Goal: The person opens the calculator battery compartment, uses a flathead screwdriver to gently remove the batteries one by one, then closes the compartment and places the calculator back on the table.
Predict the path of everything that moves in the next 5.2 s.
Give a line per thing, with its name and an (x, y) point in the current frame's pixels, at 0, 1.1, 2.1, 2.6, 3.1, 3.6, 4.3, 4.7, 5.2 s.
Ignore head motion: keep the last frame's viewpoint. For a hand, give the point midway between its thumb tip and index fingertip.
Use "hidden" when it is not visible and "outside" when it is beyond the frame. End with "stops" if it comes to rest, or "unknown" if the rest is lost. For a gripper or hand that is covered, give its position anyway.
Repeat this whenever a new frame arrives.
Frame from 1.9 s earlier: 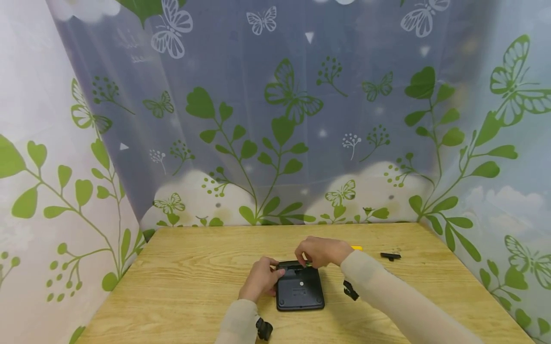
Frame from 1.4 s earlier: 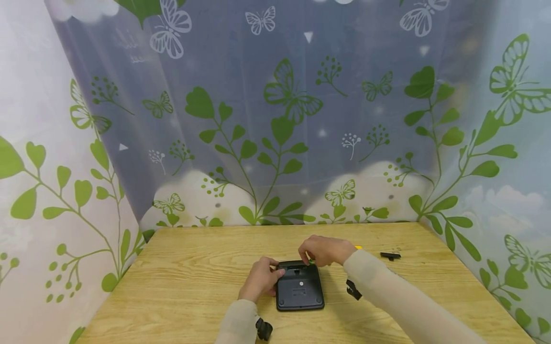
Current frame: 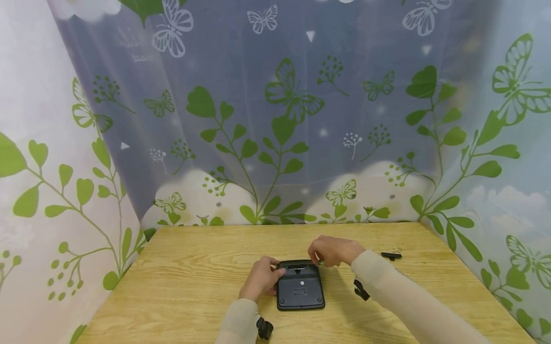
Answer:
green battery: (321, 263) (326, 263) (334, 263) (336, 263) (339, 263) (342, 263) stops
right hand: (320, 259) (326, 259) (333, 261) (335, 260) (338, 260) (340, 258) (343, 258) stops

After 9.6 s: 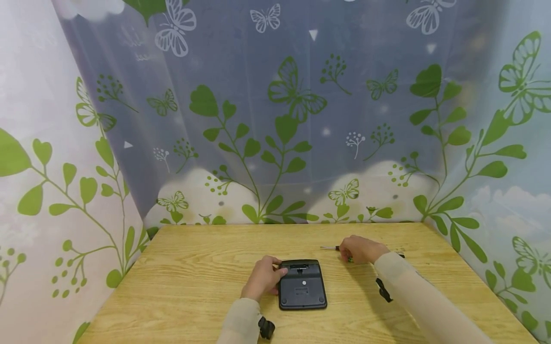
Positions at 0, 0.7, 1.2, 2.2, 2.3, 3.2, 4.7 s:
right hand: (346, 255) (347, 255) (348, 255) (347, 244) (350, 243) (378, 246) (385, 252)

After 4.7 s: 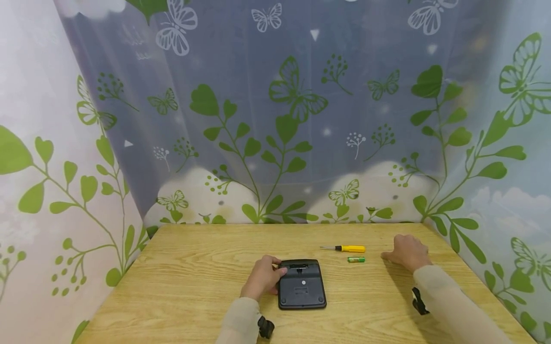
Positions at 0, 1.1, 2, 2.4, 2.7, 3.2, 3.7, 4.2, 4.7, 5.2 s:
black battery cover: hidden hidden hidden hidden (362, 245) (350, 247) (334, 253) (322, 256) (308, 259) (302, 261)
right hand: (384, 252) (386, 249) (373, 248) (360, 246) (352, 245) (340, 245) (326, 251) (314, 252) (302, 255) (297, 257)

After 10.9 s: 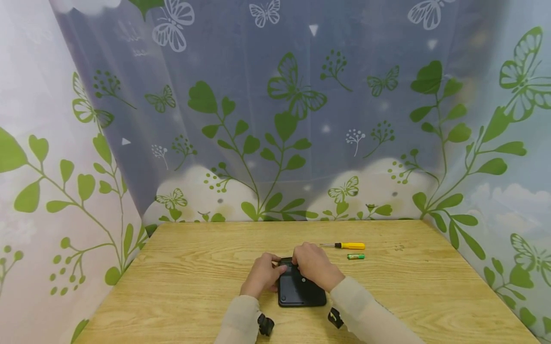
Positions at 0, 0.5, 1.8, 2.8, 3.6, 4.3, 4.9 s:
right hand: (297, 262) (296, 262) (296, 261) (295, 259) (314, 260) stops

